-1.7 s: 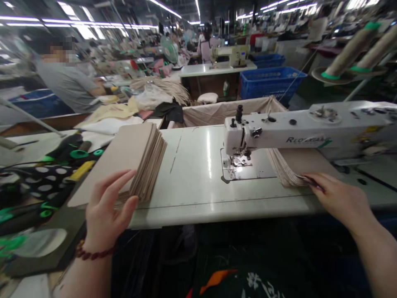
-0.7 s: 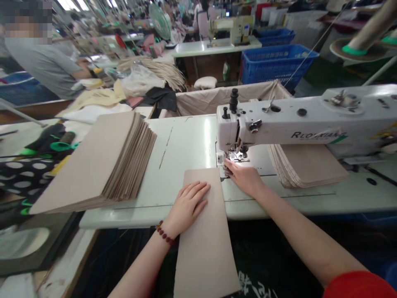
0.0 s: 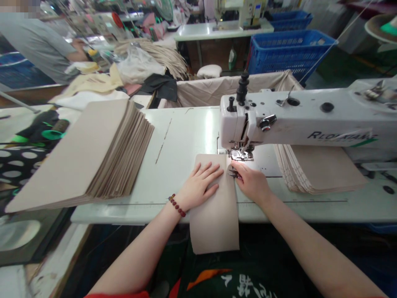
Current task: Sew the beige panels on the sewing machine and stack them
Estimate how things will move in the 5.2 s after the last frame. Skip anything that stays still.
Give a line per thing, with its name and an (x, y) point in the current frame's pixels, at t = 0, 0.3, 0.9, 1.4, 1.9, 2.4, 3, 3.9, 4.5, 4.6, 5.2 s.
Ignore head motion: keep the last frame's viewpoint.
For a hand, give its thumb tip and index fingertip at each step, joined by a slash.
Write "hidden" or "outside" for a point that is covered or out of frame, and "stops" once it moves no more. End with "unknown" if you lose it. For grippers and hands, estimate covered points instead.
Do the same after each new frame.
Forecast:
beige fabric panel: hidden hidden (216, 203) (215, 196) (213, 180) (214, 164) (213, 149) (212, 131) stops

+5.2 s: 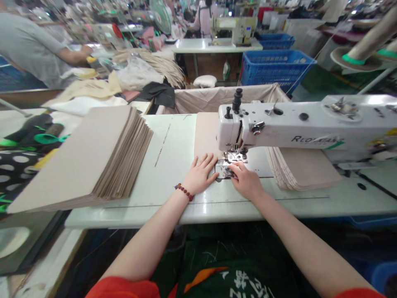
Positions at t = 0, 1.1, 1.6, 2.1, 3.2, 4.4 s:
beige fabric panel: (209, 137) (196, 204) (194, 204) (195, 204) (185, 189) (190, 189)
dark thread snips: (232, 175) (262, 228) (255, 223) (260, 221) (247, 203) (261, 199)
left hand: (219, 174)/(218, 157) (240, 231)/(241, 215) (239, 213)/(241, 214) (238, 224)/(242, 217) (234, 206)/(236, 207) (234, 207)/(236, 209)
right hand: (234, 176)/(229, 167) (254, 225)/(250, 230) (248, 221)/(246, 229) (252, 220)/(250, 233) (248, 209)/(245, 201) (253, 204)/(248, 197)

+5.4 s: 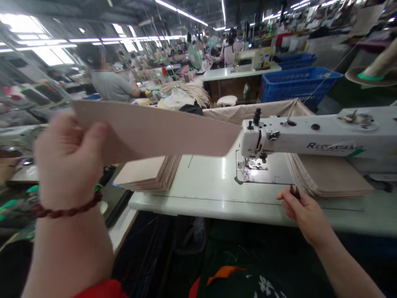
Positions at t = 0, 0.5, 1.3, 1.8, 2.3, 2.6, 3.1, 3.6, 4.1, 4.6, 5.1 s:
beige fabric panel: (170, 161) (149, 150) (145, 153) stops
beige fabric panel: (330, 171) (330, 171) (311, 176) (233, 223) (236, 202) (230, 199) (237, 197) (236, 197) (235, 196) (234, 189) (234, 177)
dark thread snips: (295, 193) (319, 200) (317, 212) (251, 181) (251, 178) (247, 177) (253, 180) stops
right hand: (282, 193)/(278, 199) (304, 197)/(301, 197) (314, 211)/(300, 201) (252, 185)/(245, 177) (256, 180)/(247, 169) (253, 180)/(244, 168) (256, 181)/(247, 170) stops

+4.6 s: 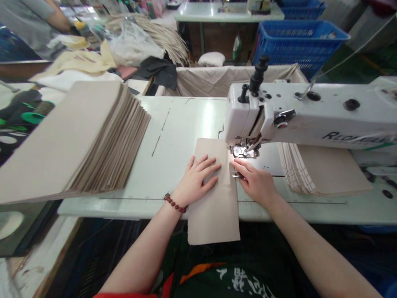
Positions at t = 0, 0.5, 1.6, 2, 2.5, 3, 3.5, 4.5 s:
beige fabric panel: (214, 190) (213, 174) (214, 141) (215, 132) (214, 124) (214, 125) (213, 129) (191, 206)
dark thread snips: (238, 175) (239, 176) (238, 176) (239, 175) (240, 174) (241, 175) (240, 175) (271, 241)
left hand: (216, 178)/(222, 166) (217, 179)/(223, 167) (217, 180)/(223, 168) (221, 176)/(225, 160) (221, 168)/(223, 151) (221, 167)/(221, 149) (219, 163)/(215, 148) (231, 237)/(238, 216)
right hand: (241, 176)/(232, 163) (242, 176)/(232, 163) (243, 176)/(232, 163) (243, 176)/(233, 163) (243, 176)/(233, 163) (243, 176)/(233, 163) (242, 176)/(233, 164) (263, 239)/(261, 236)

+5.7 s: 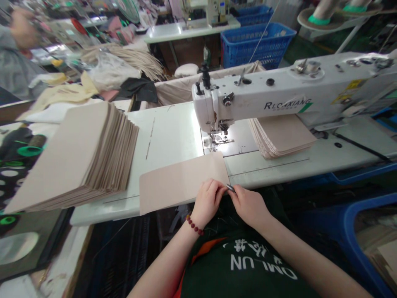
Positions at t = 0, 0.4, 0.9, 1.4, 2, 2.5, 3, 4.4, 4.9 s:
beige fabric panel: (184, 182) (184, 183) (183, 183) (184, 183) (185, 182) (185, 182) (184, 182) hidden (68, 150)
dark thread snips: (231, 189) (238, 187) (223, 181) (222, 181) (229, 187) (238, 190) (235, 192) (227, 208) (261, 182)
left hand: (225, 189)/(224, 191) (223, 193)/(223, 184) (214, 182)/(216, 183) (214, 182)/(215, 184) (216, 188)/(218, 187) (224, 197)/(225, 187) (223, 192)/(221, 191) unknown
right hand: (231, 192)/(235, 196) (237, 190)/(241, 194) (224, 186)/(228, 189) (223, 186)/(227, 188) (227, 190)/(232, 193) (229, 190)/(226, 192) (227, 192)/(224, 194) (235, 207)/(219, 196) unknown

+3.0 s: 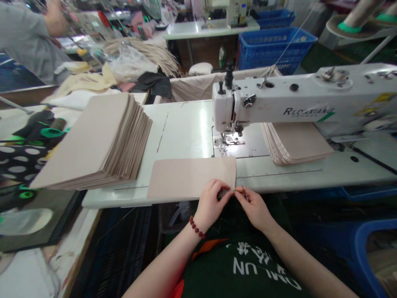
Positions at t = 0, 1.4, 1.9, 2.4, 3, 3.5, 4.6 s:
beige fabric panel: (192, 179) hidden (90, 136) (87, 138) (83, 141) stops
beige fabric panel: (300, 140) (300, 140) (300, 140) (302, 138) (220, 210) (204, 198) (211, 180)
dark thread snips: (244, 195) (234, 209) (271, 187) (314, 162) (228, 200) (226, 155) (228, 156)
right hand: (236, 193)/(232, 195) (242, 209)/(226, 196) unknown

